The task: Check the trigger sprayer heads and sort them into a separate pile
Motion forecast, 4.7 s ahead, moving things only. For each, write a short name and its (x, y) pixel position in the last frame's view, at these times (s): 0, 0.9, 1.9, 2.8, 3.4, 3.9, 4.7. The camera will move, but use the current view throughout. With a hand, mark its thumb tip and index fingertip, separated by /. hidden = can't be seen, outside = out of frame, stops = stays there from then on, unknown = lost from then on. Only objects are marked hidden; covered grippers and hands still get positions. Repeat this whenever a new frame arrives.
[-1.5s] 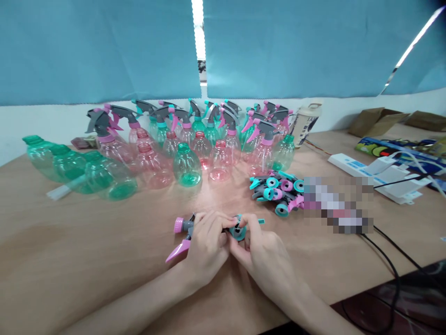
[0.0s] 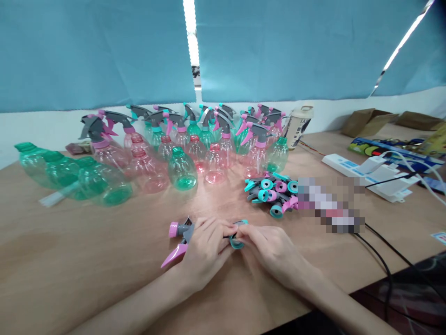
teal and grey trigger sprayer head: (236, 236) (237, 233) (228, 225) (228, 225) (227, 227) (226, 232) (227, 232)
left hand: (234, 238)/(237, 237) (235, 236)/(235, 230) (234, 234)/(231, 216) (234, 234)/(230, 218) (232, 232)/(230, 221) (223, 234)/(230, 229) (227, 235)/(229, 230)
right hand: (242, 239)/(236, 238) (260, 243)/(253, 244) (236, 214)/(230, 213) (239, 224)/(230, 220) (233, 225)/(231, 222) (236, 227)/(233, 229) (239, 233)/(236, 241)

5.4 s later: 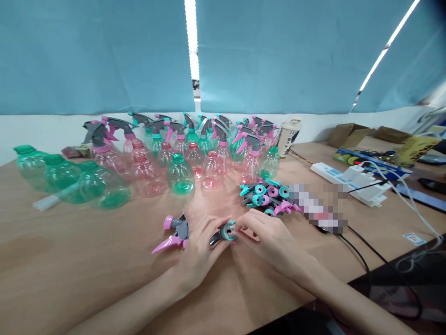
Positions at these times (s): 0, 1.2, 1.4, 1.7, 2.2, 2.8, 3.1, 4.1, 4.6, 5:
teal and grey trigger sprayer head: (226, 233) (220, 229) (221, 227) (223, 227) (233, 232) (244, 233) (248, 236) hidden hidden hidden
pink and grey trigger sprayer head: (178, 232) (178, 232) (178, 232) (178, 232) (178, 232) (178, 232) (178, 232) (191, 228) (197, 227) (215, 221)
pile of teal and pink sprayer heads: (266, 197) (266, 197) (266, 197) (266, 197) (266, 197) (266, 197) (266, 197) (261, 196) (260, 198) (259, 206)
left hand: (229, 237)/(231, 223) (225, 234)/(228, 218) (223, 233)/(228, 220) (223, 231)/(228, 220) (232, 241)/(233, 224) (241, 244)/(250, 241) (249, 244)/(253, 237) unknown
right hand: (237, 231)/(237, 237) (229, 225)/(230, 230) (229, 225)/(227, 230) (228, 227)/(225, 227) (247, 243)/(243, 217) (257, 241)/(250, 238) (264, 244)/(254, 239) (264, 210)/(262, 191) (266, 187)/(263, 177) (262, 214)/(259, 192)

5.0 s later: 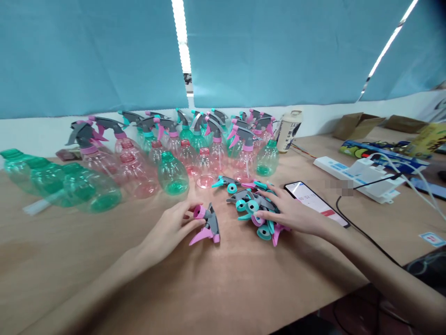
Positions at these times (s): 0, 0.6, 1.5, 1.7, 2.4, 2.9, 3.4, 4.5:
pink and grey trigger sprayer head: (208, 223) (222, 220) (188, 235) (184, 233) (183, 231) (185, 231) (184, 230) (182, 227)
left hand: (204, 218)/(204, 207) (216, 216)/(216, 207) (195, 230)/(183, 226) (194, 230)/(179, 228) (192, 232)/(180, 226) (191, 229)/(180, 225) (191, 231)/(183, 224) (193, 228)/(181, 221)
right hand: (258, 215)/(256, 191) (248, 225)/(247, 195) (192, 231)/(186, 236) (192, 233)/(189, 248) (187, 238)/(196, 245) (180, 267)/(192, 243) (186, 256)/(196, 250) (178, 257)/(180, 254)

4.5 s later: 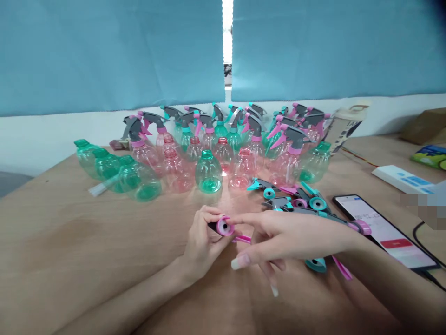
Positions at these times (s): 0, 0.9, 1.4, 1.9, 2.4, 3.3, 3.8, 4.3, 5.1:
left hand: (234, 231)/(223, 222) (234, 232)/(222, 224) (235, 236)/(224, 225) (234, 233)/(224, 226) (238, 236)/(228, 227) (239, 236)/(226, 223) (241, 240)/(228, 225) (239, 237)/(228, 226) (239, 238)/(233, 230)
right hand: (240, 273)/(228, 261) (235, 255)/(227, 257) (231, 242)/(236, 240) (227, 234)/(235, 238) (228, 231)/(233, 235) (229, 229)/(236, 234) (239, 226)/(239, 229) (236, 228)/(239, 230) (239, 236)/(239, 240)

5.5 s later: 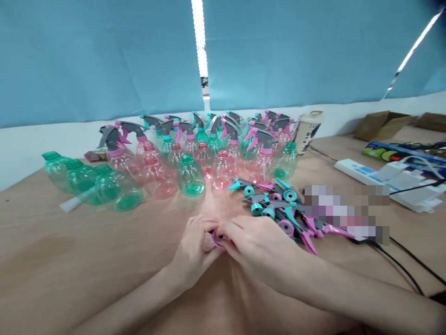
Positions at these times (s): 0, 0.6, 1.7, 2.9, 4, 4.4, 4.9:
pink and grey trigger sprayer head: (220, 237) (244, 185) (260, 195) hidden hidden hidden hidden
pink and grey trigger sprayer head: hidden hidden hidden hidden hidden (203, 246) (222, 244)
left hand: (226, 240)/(223, 231) (254, 189)/(241, 181) (269, 200)/(265, 181) (282, 242)/(278, 217) unknown
right hand: (230, 242)/(227, 245) (325, 249)/(309, 237) (291, 237)/(280, 192) (307, 243)/(300, 214) (266, 251)/(257, 233) (263, 241)/(258, 220) (225, 223)/(226, 225)

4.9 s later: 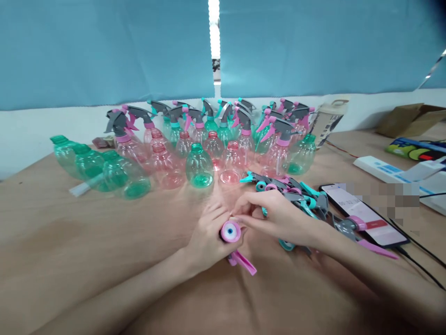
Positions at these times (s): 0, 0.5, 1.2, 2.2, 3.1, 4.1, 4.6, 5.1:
pink and grey trigger sprayer head: (232, 238) (232, 227) (229, 222) (229, 220) (231, 220) (230, 217) (225, 215) (231, 222)
left hand: (243, 227)/(237, 231) (242, 221)/(236, 221) (240, 216)/(232, 221) (237, 212)/(231, 217) (238, 212)/(234, 210) (239, 210)/(226, 222) (236, 209)/(226, 218) (243, 216)/(231, 222)
right hand: (237, 217)/(237, 219) (243, 217)/(240, 219) (232, 220)/(236, 206) (229, 218)/(231, 202) (230, 212)/(225, 193) (246, 214)/(245, 229) (242, 225)/(235, 231) (239, 217)/(240, 230)

